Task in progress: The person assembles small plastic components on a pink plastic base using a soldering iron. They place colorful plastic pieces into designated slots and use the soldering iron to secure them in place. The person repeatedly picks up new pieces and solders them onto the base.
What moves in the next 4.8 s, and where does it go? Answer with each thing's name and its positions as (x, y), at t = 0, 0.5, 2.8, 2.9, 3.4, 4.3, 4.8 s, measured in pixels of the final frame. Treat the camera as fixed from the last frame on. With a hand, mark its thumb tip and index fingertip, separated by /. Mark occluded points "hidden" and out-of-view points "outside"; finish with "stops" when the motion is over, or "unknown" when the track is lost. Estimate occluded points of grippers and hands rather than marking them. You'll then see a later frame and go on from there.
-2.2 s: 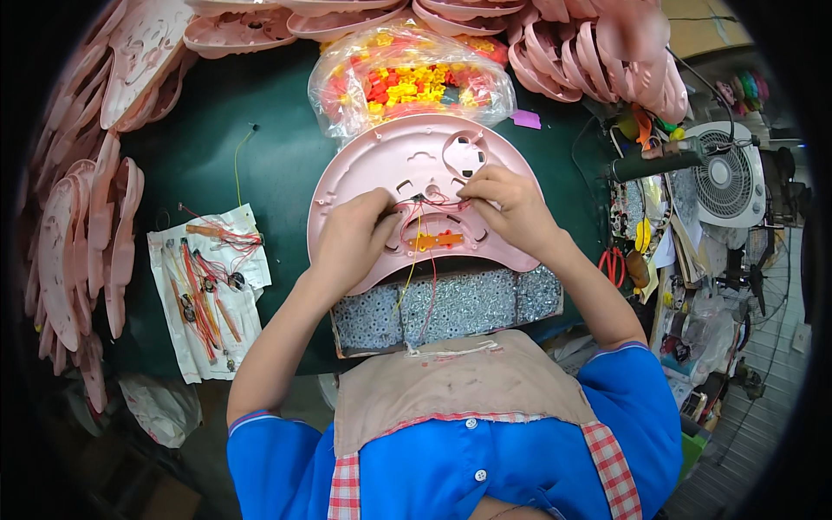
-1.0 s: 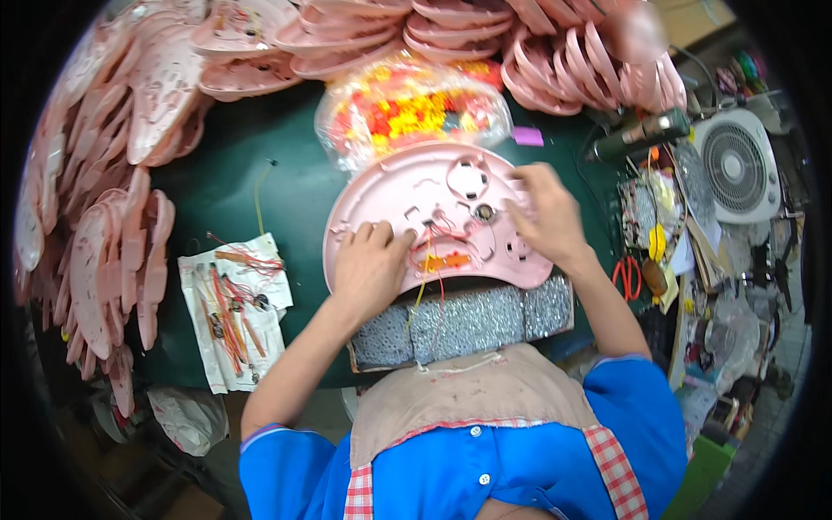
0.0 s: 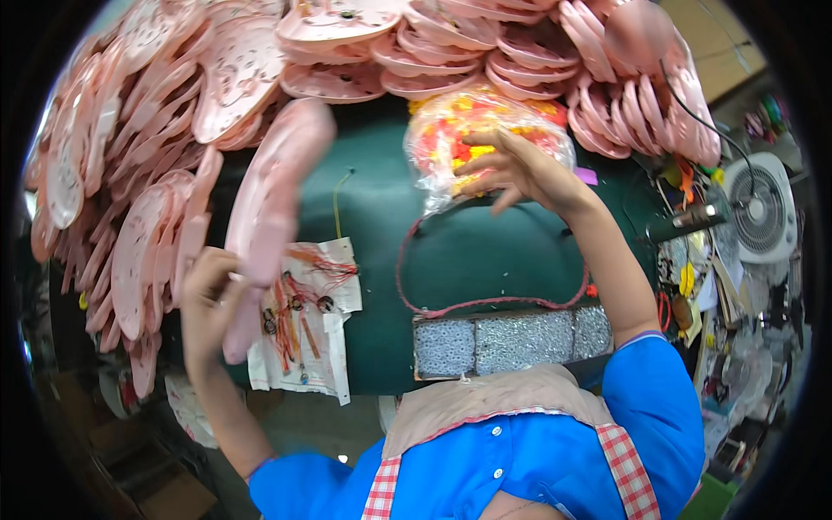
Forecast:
pink plastic base: (273, 214) (499, 246) stops
left hand: (255, 282)/(254, 274) (485, 306)/(483, 295) (481, 365)/(487, 359) (483, 364)/(488, 358) (477, 293)/(480, 285) (479, 283)/(480, 278) (489, 290)/(489, 279)
right hand: (495, 125)/(462, 140) (532, 157)/(534, 149) (529, 291)/(528, 283) (527, 290)/(527, 282) (520, 289)/(523, 284) (600, 265)/(607, 260) (649, 228)/(655, 215)

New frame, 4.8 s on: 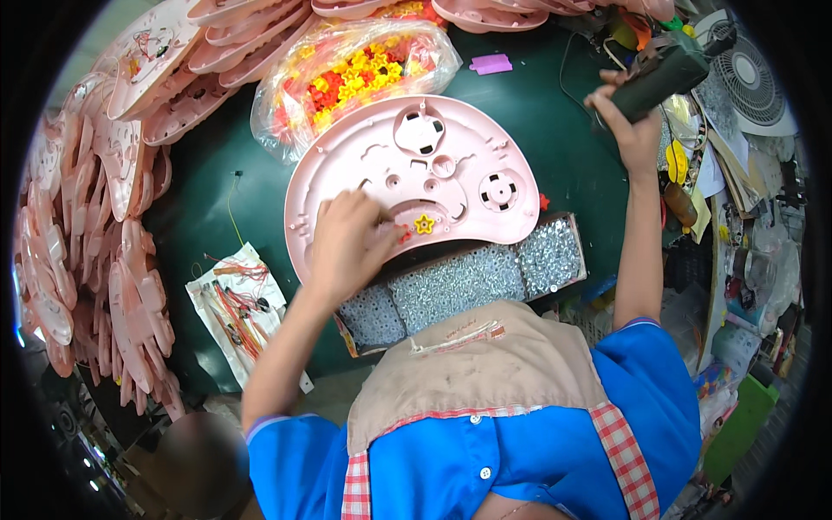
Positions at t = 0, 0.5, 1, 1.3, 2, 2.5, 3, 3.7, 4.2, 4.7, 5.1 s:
dark green electric screwdriver: (659, 81) (570, 288) (421, 363) (389, 367) (438, 299) (548, 282) (514, 272) (518, 281) (499, 342) (454, 323) (444, 254)
wire harness with orange circuit board: hidden hidden hidden hidden (124, 299) (278, 179) (341, 242) (398, 228) (375, 238) (375, 238) (404, 233)
left hand: (401, 242)/(395, 230) (452, 298)/(452, 282) (432, 293)/(425, 281) (415, 291)/(403, 284) (87, 305)/(86, 293) (266, 196)/(263, 170) (420, 231)/(418, 214) (417, 236)/(415, 214) (447, 294)/(438, 285) (415, 265)/(403, 243) (393, 238)/(389, 231)
right hand: (601, 106)/(606, 87) (547, 326)/(556, 250) (478, 335)/(494, 288) (457, 324)/(461, 273) (479, 256)/(509, 189) (498, 257)/(533, 196) (473, 245)/(502, 199) (475, 263)/(483, 245) (509, 336)/(522, 283) (459, 297)/(468, 248) (418, 242)/(433, 199)

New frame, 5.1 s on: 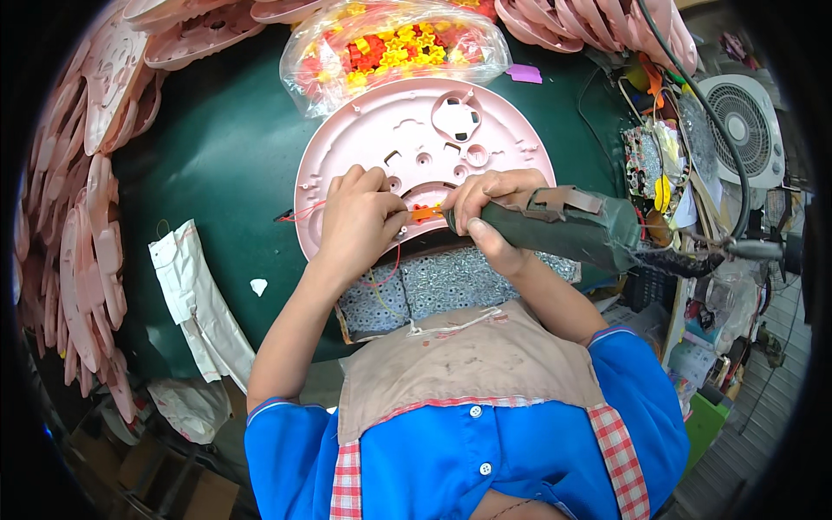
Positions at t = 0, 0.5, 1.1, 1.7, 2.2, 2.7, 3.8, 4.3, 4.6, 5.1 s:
dark green electric screwdriver: (553, 225) (567, 279) (622, 292) (566, 233) (515, 192) (644, 275) (674, 271) (618, 202) (638, 191) (679, 242)
wire harness with orange circuit board: (413, 214) (381, 215) (381, 215) (381, 215) (349, 221) (428, 199) (472, 154) stops
left hand: (405, 217)/(401, 210) (437, 273)/(438, 261) (445, 287)/(441, 273) (286, 222)/(284, 201) (276, 227)/(277, 220) (470, 155)/(479, 141) (508, 234)/(509, 223) (477, 195)/(478, 181) (499, 183)/(504, 166) (512, 211)/(510, 198)
right hand: (462, 220)/(494, 179) (492, 286)/(491, 252) (548, 316)/(595, 263) (453, 241)/(479, 181) (422, 216)/(429, 171) (592, 261)/(616, 233) (642, 282)/(685, 228) (558, 172)/(581, 145) (586, 168)/(612, 132) (652, 245)/(687, 190)

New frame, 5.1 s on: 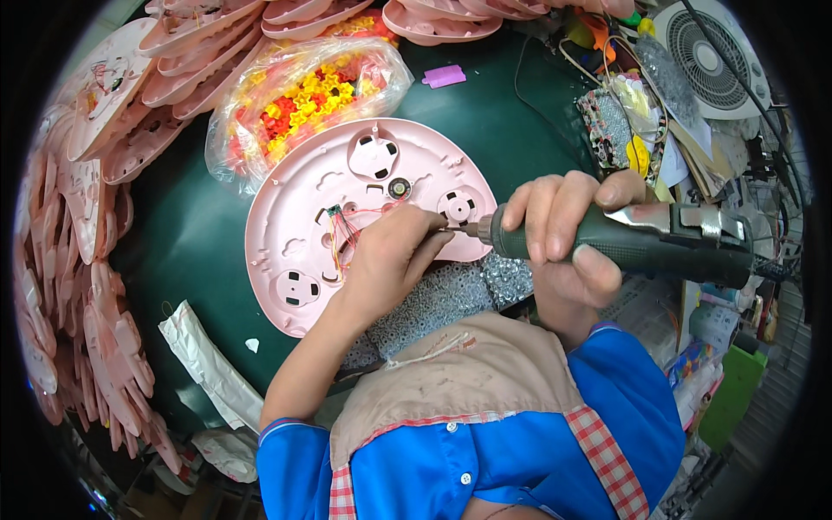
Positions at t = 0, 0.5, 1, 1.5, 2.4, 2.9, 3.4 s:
dark green electric screwdriver: (630, 242) (639, 254) (539, 150) (531, 137) (533, 176) (495, 125) (622, 127)
wire harness with orange circuit board: (345, 225) (345, 225) (345, 225) (345, 225) (345, 225) (331, 251) (315, 267)
left hand: (446, 238)/(441, 226) (448, 234)/(436, 224) (504, 287)/(509, 272) (424, 244)/(408, 229) (406, 229)/(382, 205) (362, 261)/(343, 254) (367, 282)/(358, 272)
right hand: (577, 266)/(611, 186) (559, 261)/(605, 192) (444, 165)/(464, 118) (446, 170)/(459, 118) (419, 189)/(440, 128) (407, 165)/(410, 119) (372, 290)/(374, 268)

